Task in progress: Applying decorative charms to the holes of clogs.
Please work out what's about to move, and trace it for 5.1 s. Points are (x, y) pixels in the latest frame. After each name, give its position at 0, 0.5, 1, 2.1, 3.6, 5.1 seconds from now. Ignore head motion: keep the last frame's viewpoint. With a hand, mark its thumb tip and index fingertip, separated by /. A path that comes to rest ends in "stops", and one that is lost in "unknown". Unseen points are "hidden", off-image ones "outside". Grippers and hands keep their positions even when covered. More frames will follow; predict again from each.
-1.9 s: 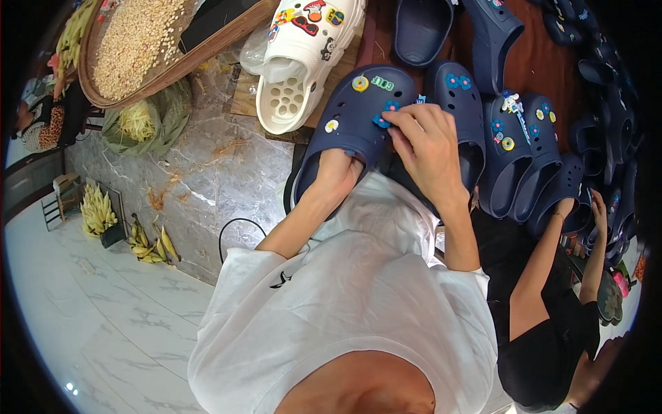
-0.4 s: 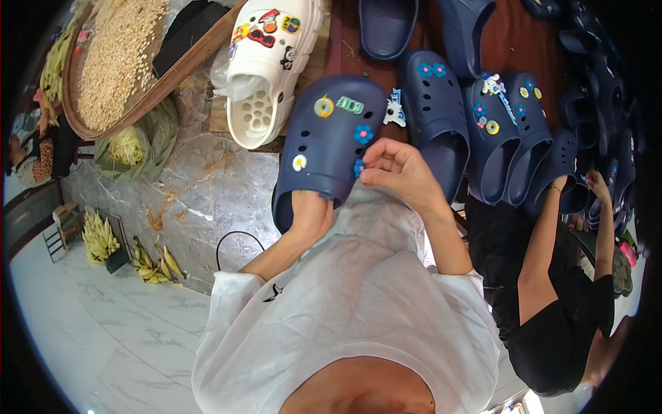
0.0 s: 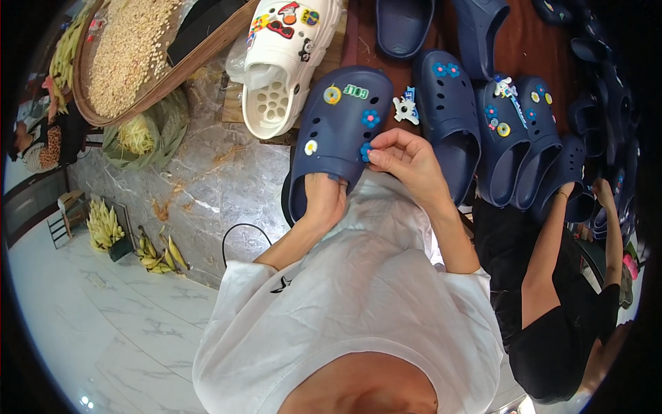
blue flower charm: (366, 152) (376, 157) (360, 146) (383, 155) hidden hidden
blue Alice banner charm: (410, 94) (410, 94) (410, 94) (418, 82) (363, 131) (355, 127)
left hand: (328, 150)/(330, 138) (343, 158)/(343, 140) (334, 171)/(338, 137) (352, 158)/(348, 131) (361, 149)/(358, 124) (362, 146)/(362, 130)
right hand: (369, 155)/(370, 146) (376, 156)/(373, 128) (374, 143)/(379, 120) (429, 87)/(426, 77) (378, 129)/(385, 122) (366, 127)/(376, 118)

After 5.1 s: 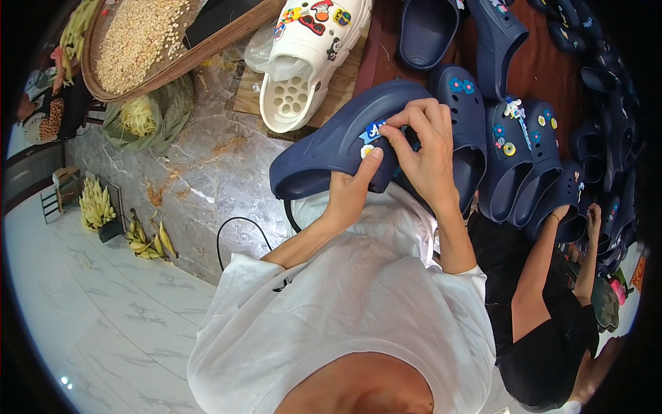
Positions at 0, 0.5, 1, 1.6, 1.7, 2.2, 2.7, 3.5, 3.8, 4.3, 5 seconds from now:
navy clog with flower and Alice charms: (346, 140) (349, 139) (402, 105) (439, 42) (432, 45) (497, 69) (486, 17) outside outside stops
blue flower charm: hidden hidden (424, 133) (466, 80) (470, 60) (517, 46) hidden hidden hidden hidden hidden
blue Alice banner charm: (373, 131) (376, 129) (377, 81) (410, 24) (410, 19) (459, 11) outside hidden hidden hidden hidden
navy clog: hidden hidden outside outside outside outside hidden outside (413, 70) (372, 140) (379, 136)
white cartoon bunny charm: hidden hidden hidden hidden hidden (424, 122) (424, 122) (424, 122) (424, 122) (421, 107) (417, 87)
left hand: (376, 151)/(376, 135) (370, 154)/(365, 131) (373, 109)/(384, 95) (410, 62)/(426, 53) (425, 79)/(444, 66) outside outside (323, 111)/(335, 91) (337, 196)/(356, 188) (319, 232)/(332, 227) (327, 211)/(348, 194)
right hand: (383, 133)/(394, 125) (375, 137)/(383, 120) (412, 144)/(447, 109) (398, 124)/(426, 89) (415, 119)/(439, 89) (486, 107)/(494, 81) (489, 52)/(488, 32) (444, 28)/(445, 18) (414, 127)/(417, 107) (414, 115)/(416, 105) (423, 88)/(426, 83)

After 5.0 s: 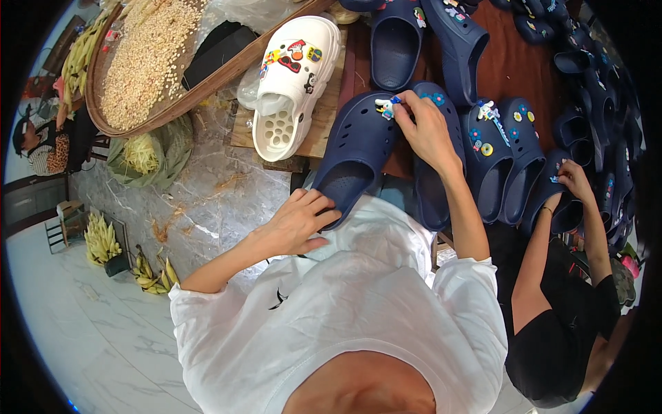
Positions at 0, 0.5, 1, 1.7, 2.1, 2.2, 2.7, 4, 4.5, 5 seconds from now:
navy clog: (357, 155) (355, 149) (354, 151) (346, 153) (342, 158) (340, 162) hidden (360, 113) stops
white cartoon bunny charm: (386, 107) (383, 105) (377, 107) (382, 116) (384, 122) (385, 127) (375, 119) (377, 58) stops
navy clog: (435, 166) (435, 166) (435, 166) (435, 166) (435, 166) (435, 166) (435, 166) (435, 154) (419, 151) (412, 156)
blue flower charm: (439, 99) (439, 99) (439, 99) (439, 99) (439, 99) (439, 99) (439, 99) (435, 99) (429, 104) (425, 111)
left hand: (322, 232)/(339, 214) (352, 143)/(360, 135) (354, 119)/(375, 108) (347, 131)/(368, 120) (339, 141)/(358, 130) (335, 148)/(355, 136) unknown
right hand: (395, 107)/(398, 102) (393, 105)/(395, 98) (387, 104)/(389, 94) (392, 116)/(390, 105) (389, 125)/(393, 100) (389, 131)/(391, 104) (384, 123)/(387, 104) (445, 158)/(446, 138) (431, 116)/(437, 103) (413, 107)/(426, 99)

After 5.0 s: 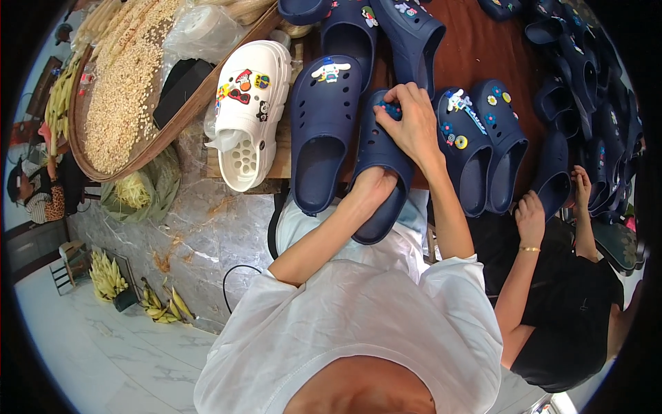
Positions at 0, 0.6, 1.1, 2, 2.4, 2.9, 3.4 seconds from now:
blue flower charm: (385, 107) (389, 114) (409, 111) (416, 120) (419, 124) hidden hidden
blue flower charm: (395, 112) (399, 117) (403, 122) (415, 131) (420, 136) hidden hidden
left hand: (377, 139)/(387, 129) (376, 129)/(394, 120) (378, 138)/(389, 126) (385, 153)/(389, 139) (382, 177)/(385, 159) (377, 209)/(375, 182) (375, 194)/(379, 166)
right hand: (377, 112)/(390, 102) (379, 115)/(392, 110) (414, 106)/(413, 107) (400, 112)/(410, 110) (432, 117)/(422, 122) (403, 114)/(402, 116) (424, 138)/(417, 131)

